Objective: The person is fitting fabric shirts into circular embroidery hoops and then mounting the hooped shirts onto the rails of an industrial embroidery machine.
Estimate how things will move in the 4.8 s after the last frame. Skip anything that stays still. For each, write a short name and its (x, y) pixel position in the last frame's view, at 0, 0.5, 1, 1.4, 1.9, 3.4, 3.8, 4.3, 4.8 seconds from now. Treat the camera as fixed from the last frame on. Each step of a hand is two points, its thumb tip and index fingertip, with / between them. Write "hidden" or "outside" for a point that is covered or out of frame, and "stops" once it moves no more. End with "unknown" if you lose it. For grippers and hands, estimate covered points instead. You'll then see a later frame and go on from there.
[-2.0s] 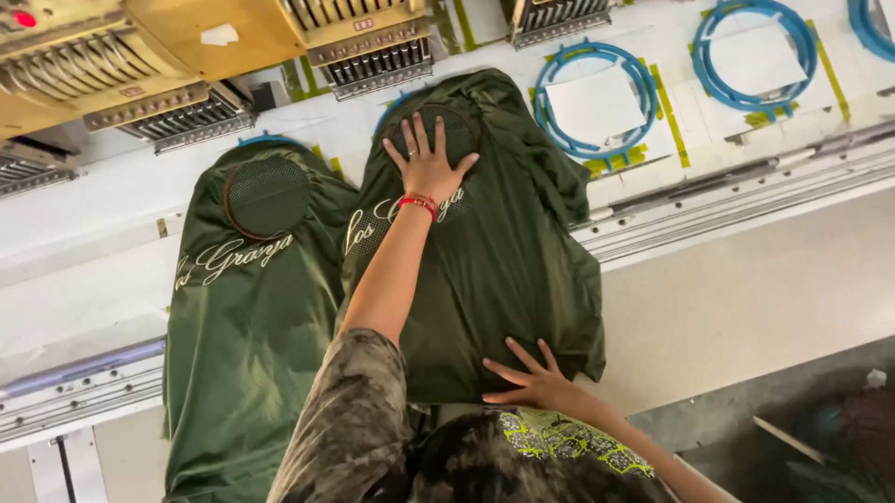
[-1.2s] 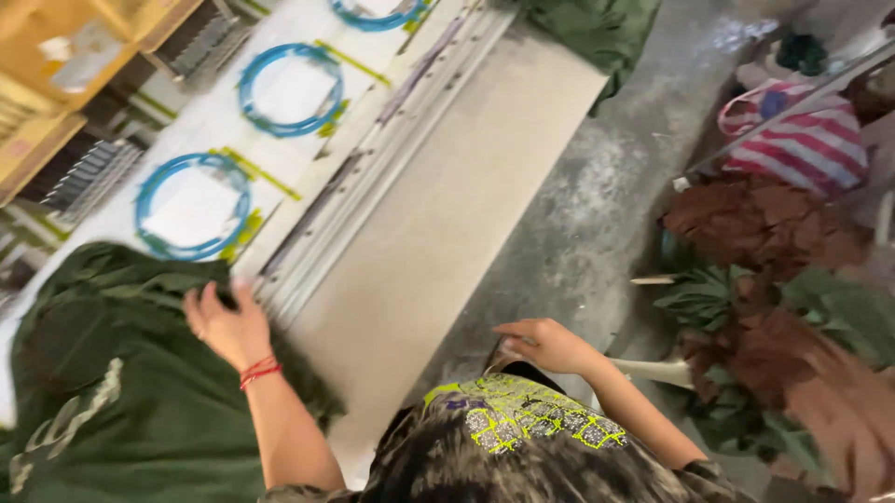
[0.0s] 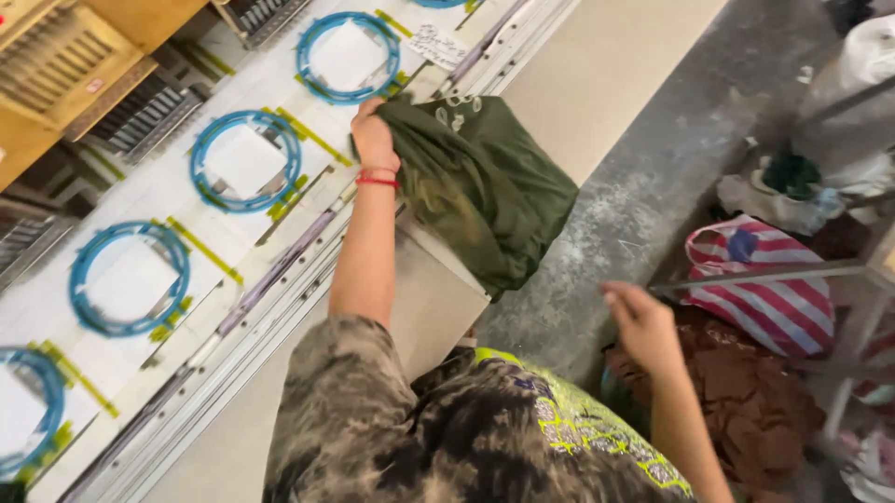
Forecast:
green lettered shirt in a brown hoop: (478, 189) (433, 466) outside outside outside outside outside outside (79, 502)
left hand: (378, 115)/(394, 103) (370, 291)/(392, 293) outside outside outside outside outside (5, 434)/outside (69, 408)/(14, 385)
right hand: (607, 297)/(601, 286) (502, 223)/(454, 217) (381, 470)/(367, 453) outside outside outside (145, 486)/(131, 478) (33, 380)/(27, 364) (90, 366)/(62, 336)

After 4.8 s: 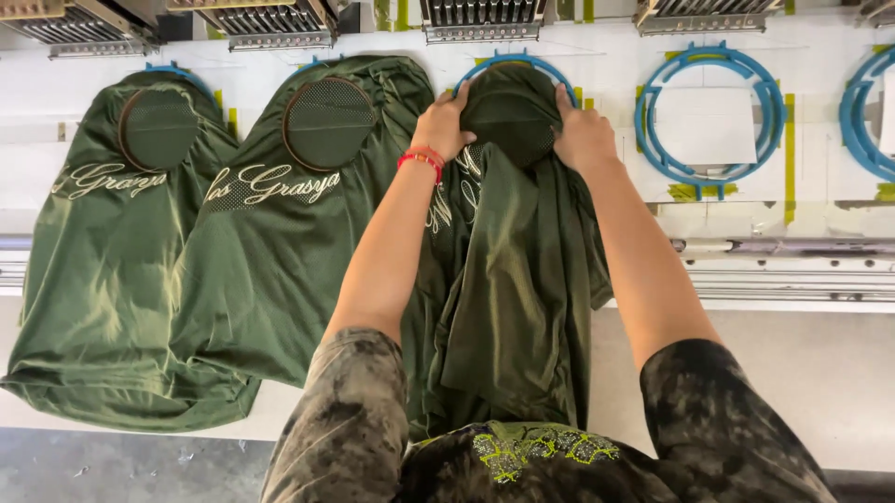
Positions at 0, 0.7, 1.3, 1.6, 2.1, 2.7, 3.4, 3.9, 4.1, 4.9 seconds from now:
green lettered shirt in a brown hoop: (515, 251) (510, 258) (514, 277) (485, 266) (488, 273) (498, 250) (506, 257) (525, 263) (520, 254) (497, 248)
left hand: (473, 137)/(465, 79) (438, 163)/(423, 130) (380, 346)/(368, 349) (279, 321)/(273, 328) (481, 145)/(490, 126) (492, 110)/(482, 73) (574, 150)/(579, 105) (582, 168)/(581, 99) (586, 164)/(582, 97) (426, 274)/(418, 285)
right hand: (552, 131)/(560, 84) (567, 157)/(573, 119) (689, 342)/(693, 356) (693, 330)/(714, 354) (533, 174)/(509, 159) (531, 79)/(550, 66) (579, 221)/(602, 201) (659, 390)/(639, 381) (556, 184)/(543, 167) (477, 111)/(457, 88)

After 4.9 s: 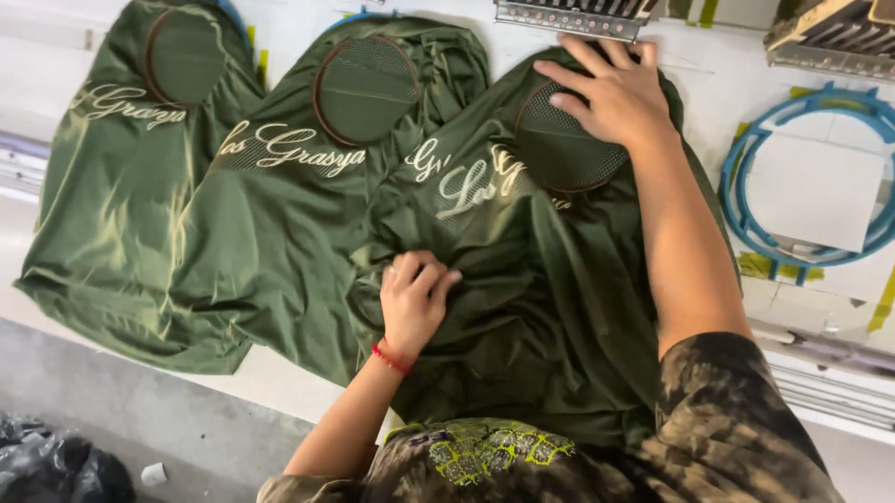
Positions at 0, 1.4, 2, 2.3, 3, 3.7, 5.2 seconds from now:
green lettered shirt in a brown hoop: (538, 258) (543, 261) (541, 247) (525, 256) (530, 251) (515, 310) (673, 411)
left hand: (454, 270)/(443, 279) (556, 184)/(559, 133) (564, 130)/(559, 64) (525, 152)/(518, 104) (519, 128)/(519, 96) (428, 354)/(429, 323) outside
right hand: (555, 96)/(539, 63) (553, 97)/(536, 62) (613, 88)/(615, 47) (627, 127)/(648, 72) (626, 120)/(645, 71) (558, 397)/(553, 367) outside

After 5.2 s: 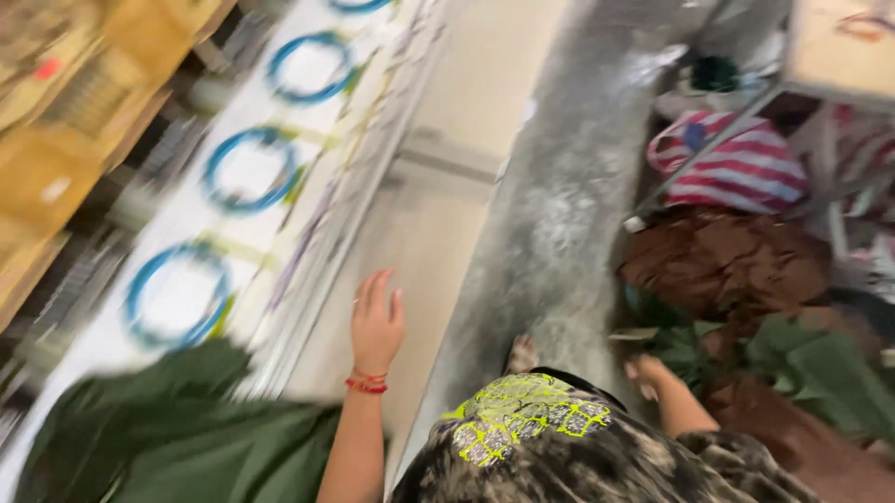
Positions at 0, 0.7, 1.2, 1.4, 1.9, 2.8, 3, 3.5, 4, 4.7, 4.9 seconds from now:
green lettered shirt in a brown hoop: hidden hidden outside outside outside outside outside outside (627, 79) (521, 246) (469, 246)
left hand: (394, 290)/(391, 270) (515, 27)/(519, 14) outside outside outside outside outside outside outside (607, 194)/(583, 197) (497, 227)/(498, 230)
right hand: (626, 380)/(630, 370) (647, 194)/(644, 195) (707, 60)/(701, 67) outside outside outside outside outside (636, 0)/(627, 12) (535, 137)/(531, 144) (467, 151)/(441, 144)

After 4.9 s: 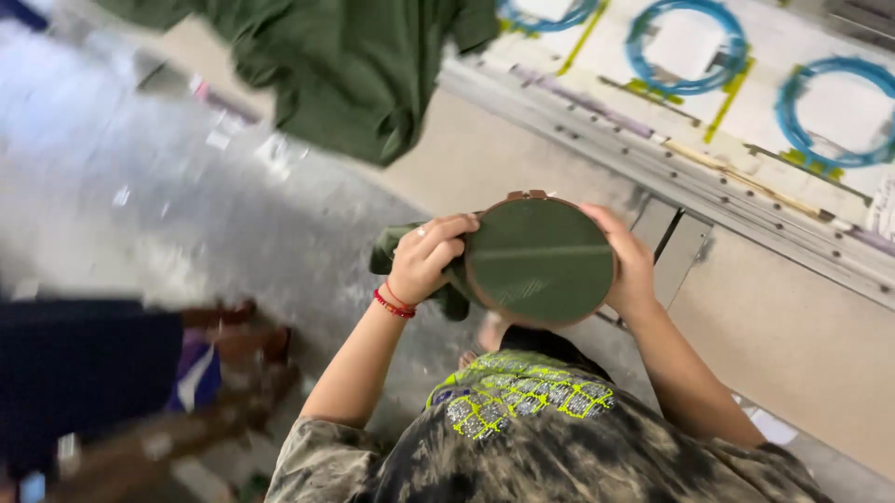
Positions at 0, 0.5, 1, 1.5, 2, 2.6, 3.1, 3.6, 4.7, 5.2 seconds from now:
green lettered shirt in a brown hoop: (517, 265) (515, 132) (513, 129) (506, 138) (497, 102) (487, 91) (485, 98) (486, 104) (503, 110) (501, 79)
left hand: (464, 240)/(467, 247) (506, 18)/outside (522, 6)/outside (524, 20)/outside (449, 73)/(427, 85) (407, 48)/(394, 21) (314, 121)/(326, 126) (531, 24)/(540, 16) (615, 4)/outside outside
right hand: (584, 242)/(589, 207) (588, 54)/(597, 36) (577, 23)/outside (575, 31)/(598, 4) (499, 134)/(509, 147) (546, 180)/(565, 165) (542, 237)/(530, 231) (529, 26)/(551, 28) (586, 109)/(613, 106) outside

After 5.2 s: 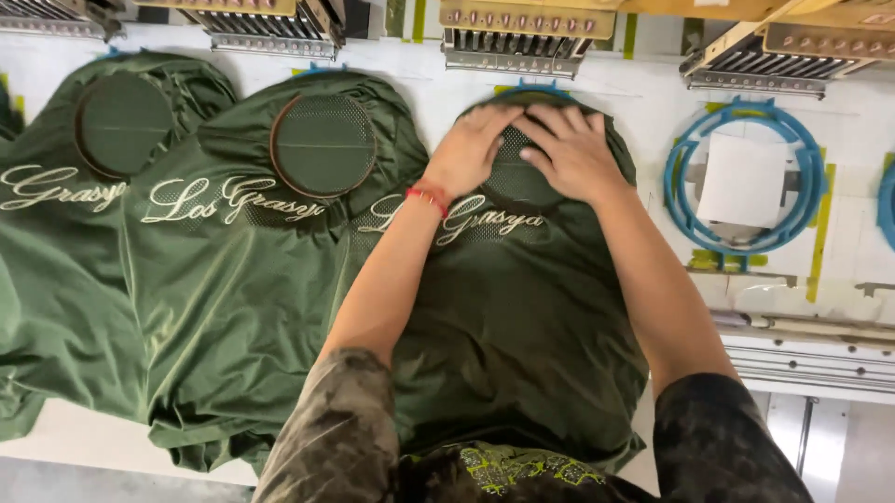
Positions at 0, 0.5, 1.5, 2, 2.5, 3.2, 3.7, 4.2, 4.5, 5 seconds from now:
green lettered shirt in a brown hoop: (510, 286) (510, 274) (523, 316) (524, 392) (510, 388) outside hidden hidden hidden hidden
left hand: (500, 139)/(521, 107) (453, 195)/(439, 159) (450, 302)/(473, 259) (431, 439)/(441, 404) (419, 425)/(417, 423) outside outside outside outside outside
right hand: (526, 151)/(516, 120) (519, 115)/(509, 86) (516, 110)/(504, 78) (572, 264)/(575, 219) (623, 439)/(620, 434) outside outside outside outside outside

